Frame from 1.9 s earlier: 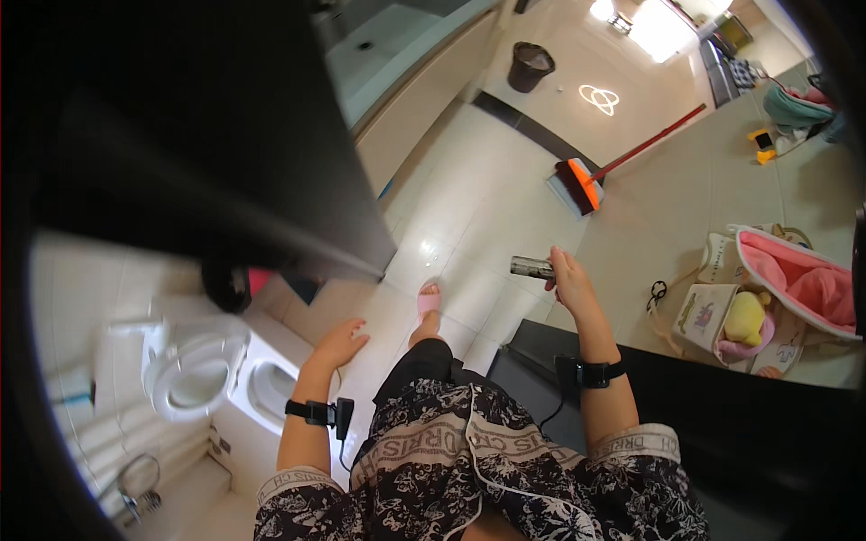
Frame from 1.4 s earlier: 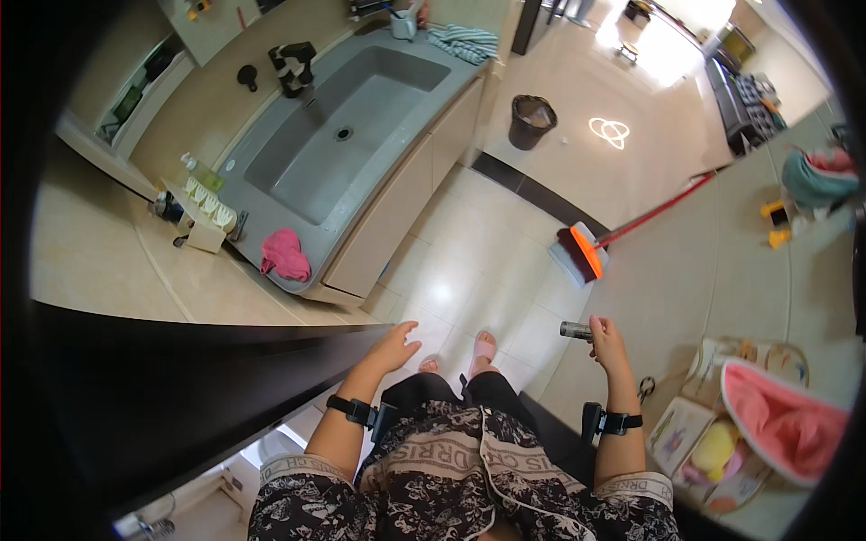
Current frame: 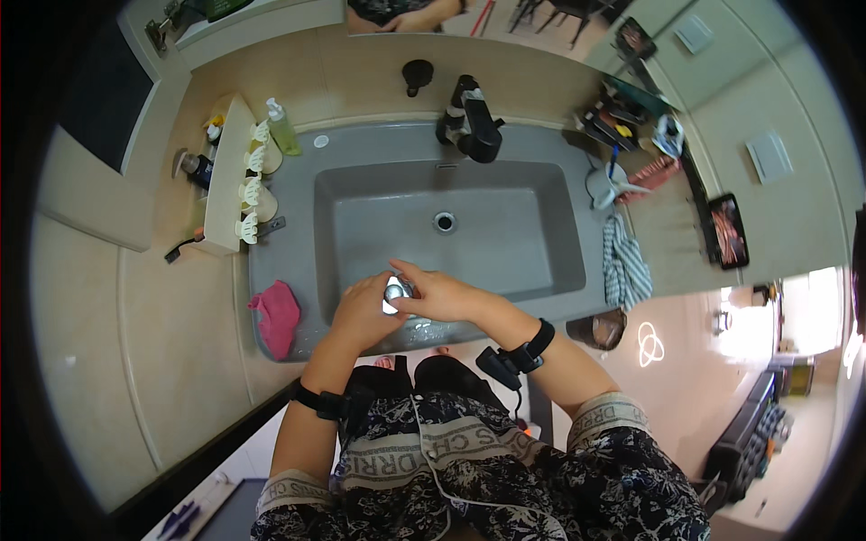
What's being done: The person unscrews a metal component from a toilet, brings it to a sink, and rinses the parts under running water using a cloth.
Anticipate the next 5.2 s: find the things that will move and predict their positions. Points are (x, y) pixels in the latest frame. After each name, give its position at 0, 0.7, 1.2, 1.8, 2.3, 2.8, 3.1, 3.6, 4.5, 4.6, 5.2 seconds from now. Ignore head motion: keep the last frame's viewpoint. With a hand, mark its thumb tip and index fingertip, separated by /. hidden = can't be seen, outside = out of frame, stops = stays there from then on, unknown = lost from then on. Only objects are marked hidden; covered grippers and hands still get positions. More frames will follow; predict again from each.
metal sink drain stopper: (395, 292) (357, 298) stops
black pull-out faucet head: (480, 133) (480, 133) (479, 138) (468, 218) (457, 202) (506, 185) (505, 184) (480, 186) (499, 178) (507, 176) (530, 153)
left hand: (406, 313)/(393, 277) (370, 299)/(346, 293) stops
right hand: (398, 302)/(398, 258) (497, 139)/(491, 134) (467, 128)/(491, 121) (464, 230)/(488, 210) (453, 211)/(479, 193) (509, 196)/(524, 171) (507, 196)/(521, 169) (477, 194)/(497, 174) (498, 183)/(516, 172) (508, 179)/(526, 167) (535, 170)/(551, 144)

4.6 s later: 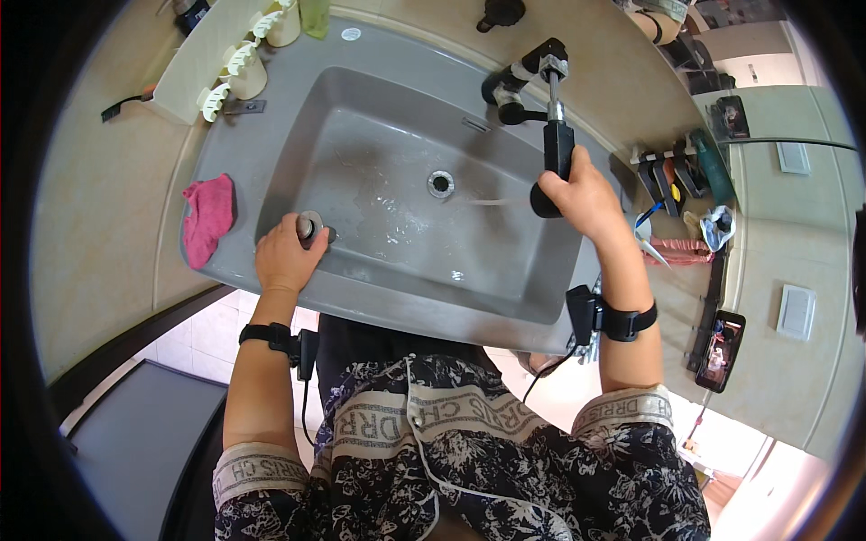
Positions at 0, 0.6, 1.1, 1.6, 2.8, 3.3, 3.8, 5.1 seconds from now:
black pull-out faucet head: (553, 170) (593, 159) (559, 162) (525, 134) (551, 111) stops
right hand: (547, 173)/(570, 169) (583, 179)/(612, 161) (552, 152)/(553, 156) (518, 130)/(545, 134) (336, 204)/(341, 169) (410, 212)/(428, 180) (426, 209)/(444, 180) (491, 209)/(514, 196)

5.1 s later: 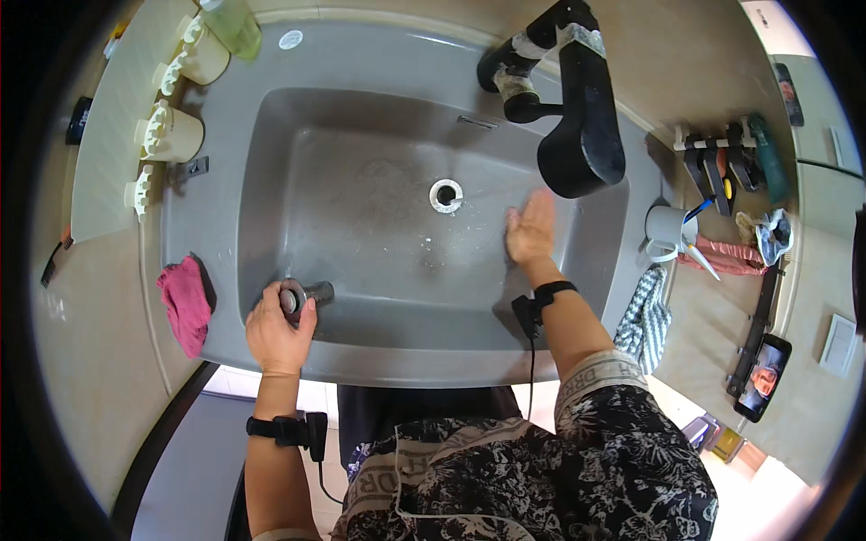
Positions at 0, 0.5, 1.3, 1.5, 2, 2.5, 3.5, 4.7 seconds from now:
metal sink drain stopper: (302, 296) (300, 296) (301, 297) (298, 298) (420, 219) (440, 196) stops
pink cloth: (185, 303) (185, 303) (185, 303) (185, 303) (185, 303) (185, 303) (338, 236) (454, 203)
left hand: (308, 303)/(281, 287) (305, 302)/(284, 287) (307, 299)/(282, 285) (305, 300)/(278, 286) (428, 238)/(406, 200) (446, 219)/(433, 177) (328, 215)/(329, 203) (420, 155)/(445, 152)
right hand: (506, 210)/(531, 190) (467, 215)/(492, 185) (425, 296)/(400, 269) (435, 246)/(427, 211) (496, 280)/(494, 261) (529, 310)/(531, 294) (444, 251)/(444, 235) (451, 168)/(451, 135)

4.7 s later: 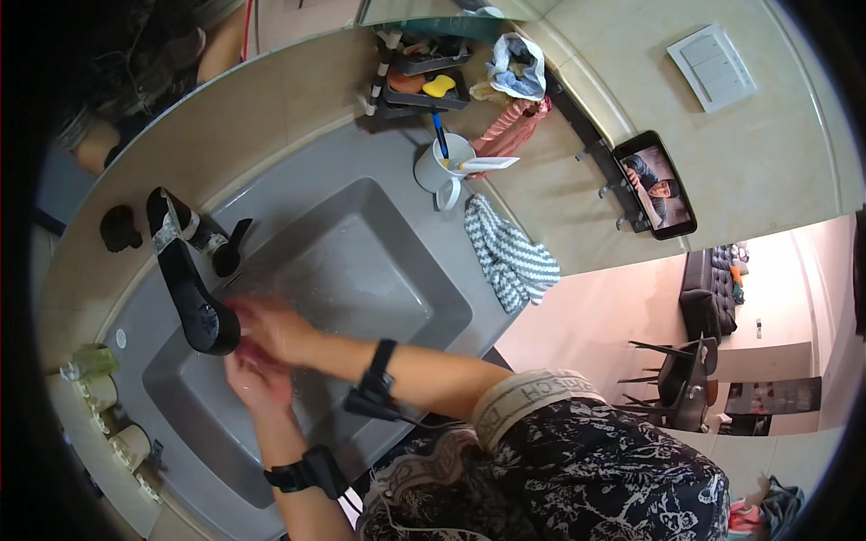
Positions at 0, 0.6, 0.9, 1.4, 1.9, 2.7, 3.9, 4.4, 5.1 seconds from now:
pink cloth: (257, 354) (248, 367) (253, 361) (257, 381) (246, 384) (282, 355) (271, 347) (279, 358) (275, 350)
left hand: (225, 339)/(237, 316) (235, 355)/(253, 331) (213, 356)/(232, 330) (223, 349)/(245, 328) (224, 368)/(242, 336) (277, 342)/(267, 333) (239, 333)/(234, 317) (261, 357)/(255, 349) (242, 341)/(266, 319)
right hand: (237, 336)/(222, 312) (238, 377)/(222, 344) (253, 365)/(234, 331) (253, 397)/(229, 360) (244, 396)/(226, 370) (246, 334)/(250, 340) (277, 304)/(282, 284) (272, 320)/(273, 316) (282, 336)/(281, 315)

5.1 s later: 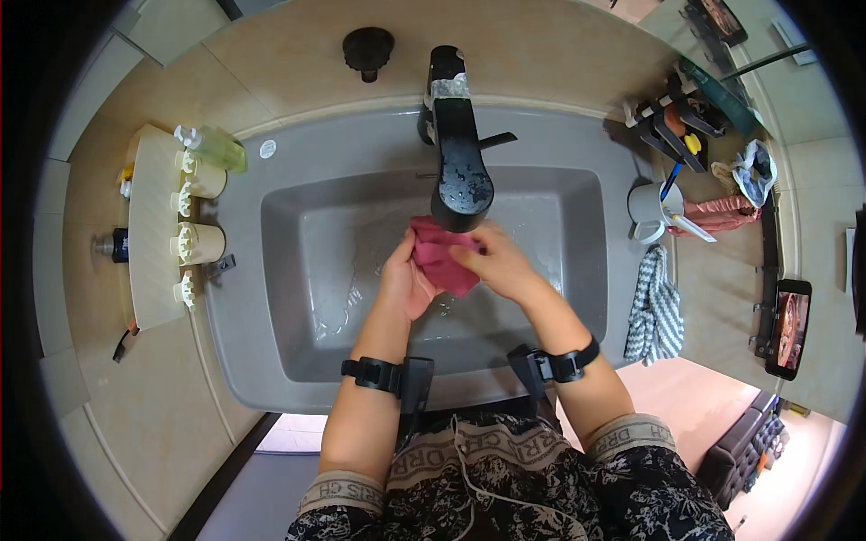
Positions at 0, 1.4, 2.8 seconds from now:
pink cloth: (444, 256) (438, 301) (340, 328)
left hand: (409, 228)/(442, 225) (459, 308)/(457, 294) (360, 339)/(334, 321)
right hand: (460, 249)/(467, 231) (419, 285)/(406, 256) (508, 260)/(516, 249)

